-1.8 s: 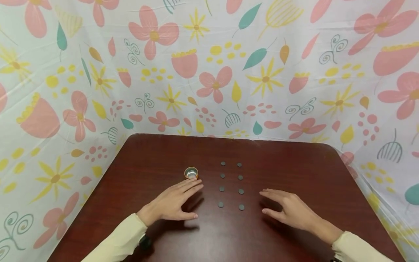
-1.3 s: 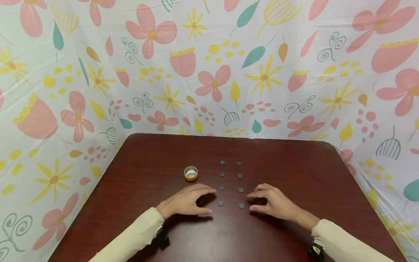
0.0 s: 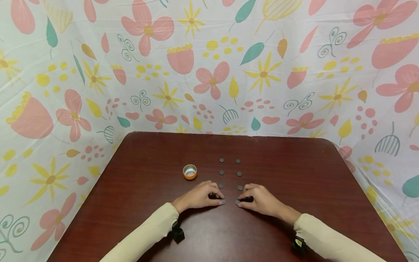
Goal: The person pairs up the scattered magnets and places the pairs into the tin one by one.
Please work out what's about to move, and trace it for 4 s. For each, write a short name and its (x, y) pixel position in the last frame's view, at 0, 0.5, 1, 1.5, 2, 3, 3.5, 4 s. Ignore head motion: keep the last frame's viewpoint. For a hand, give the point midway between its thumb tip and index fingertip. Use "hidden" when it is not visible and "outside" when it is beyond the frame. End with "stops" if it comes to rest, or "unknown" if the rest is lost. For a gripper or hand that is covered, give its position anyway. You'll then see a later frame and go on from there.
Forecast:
left hand: (230, 202) (235, 202) (235, 202) (235, 202) (221, 186) (199, 170) stops
right hand: (244, 203) (240, 203) (239, 204) (239, 204) (238, 199) (231, 204) (233, 203) (236, 202)

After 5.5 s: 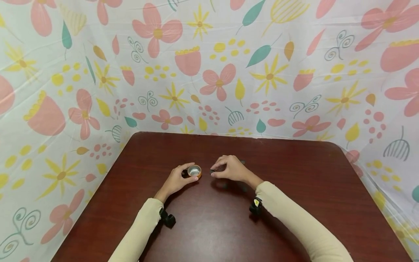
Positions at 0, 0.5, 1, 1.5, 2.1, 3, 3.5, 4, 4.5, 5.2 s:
dark round magnet: (211, 171) (195, 166) (192, 170) hidden hidden hidden hidden hidden hidden hidden
dark round magnet: (213, 172) (197, 166) (195, 170) hidden hidden hidden hidden hidden hidden hidden
left hand: (203, 171) (203, 171) (203, 171) (203, 171) (201, 171) (231, 184) (231, 187) (232, 186) (234, 188) (239, 188)
right hand: (218, 173) (203, 168) (201, 172) (203, 170) (229, 165) (258, 185) (255, 189) (252, 190) (250, 190) (244, 189)

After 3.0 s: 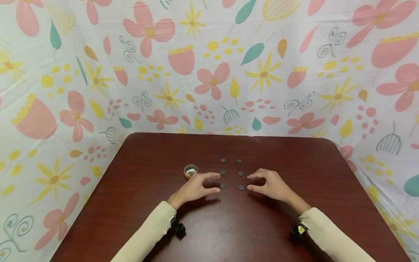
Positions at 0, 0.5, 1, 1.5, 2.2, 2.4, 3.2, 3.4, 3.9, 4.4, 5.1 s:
dark round magnet: (242, 188) (242, 188) (241, 188) (241, 188) (234, 188) (234, 187) stops
left hand: (227, 183) (228, 186) (229, 185) (231, 186) (236, 187) (235, 187) (212, 168) (204, 166) (202, 170) stops
right hand: (254, 183) (252, 187) (248, 188) (247, 188) (241, 188) (241, 188) (242, 179) (239, 180) (234, 187) (234, 188) (236, 185)

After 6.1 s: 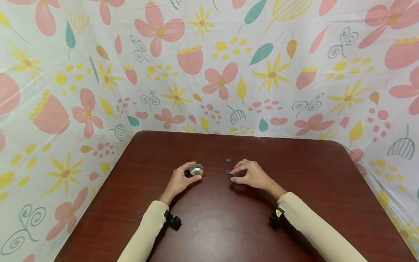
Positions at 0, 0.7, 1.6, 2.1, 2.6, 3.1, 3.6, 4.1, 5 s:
dark round magnet: (230, 176) (204, 165) (194, 169) hidden hidden hidden hidden hidden hidden
dark round magnet: (232, 177) (206, 165) (197, 169) hidden hidden hidden hidden hidden hidden
left hand: (205, 170) (206, 169) (205, 169) (203, 167) (213, 159) (234, 164) (238, 172) stops
right hand: (237, 178) (211, 167) (203, 168) (221, 163) (251, 163) (259, 168) (255, 172) (253, 175) (249, 174)

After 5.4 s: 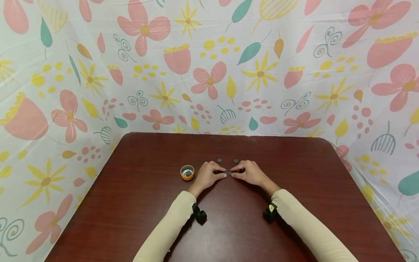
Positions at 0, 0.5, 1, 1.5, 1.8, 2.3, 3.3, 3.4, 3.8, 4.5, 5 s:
dark round magnet: (227, 172) (227, 172) (226, 173) (226, 173) (226, 173) (225, 173) (226, 170) (226, 170) (226, 170) (209, 163) (190, 164)
dark round magnet: (230, 173) (230, 173) (230, 174) (229, 174) (229, 173) (228, 173) (228, 171) (228, 170) (229, 170) (212, 164) (192, 165)
left hand: (234, 173) (234, 173) (229, 167) (203, 165) (195, 168) stops
right hand: (237, 173) (236, 174) (238, 170) (234, 169) (230, 173) (231, 174) (233, 171) (233, 171) (233, 171) (216, 166) (198, 166)

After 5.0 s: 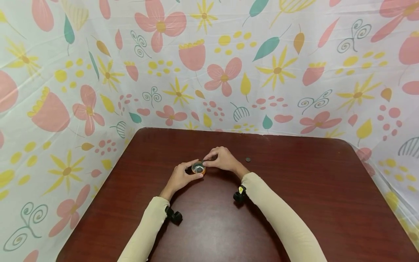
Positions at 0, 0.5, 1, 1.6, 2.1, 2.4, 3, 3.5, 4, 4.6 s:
dark round magnet: (231, 158) (231, 158) (231, 158) (231, 158) (231, 158) (231, 158) (232, 158) (233, 158) (237, 160) (239, 161)
left hand: (208, 167) (208, 168) (208, 167) (213, 159) (237, 155) (242, 156) (240, 157) (240, 159) (244, 160) (245, 160)
right hand: (210, 163) (207, 167) (213, 165) (248, 160) (261, 159) (260, 158) (256, 160) (255, 160) (253, 161) (249, 161)

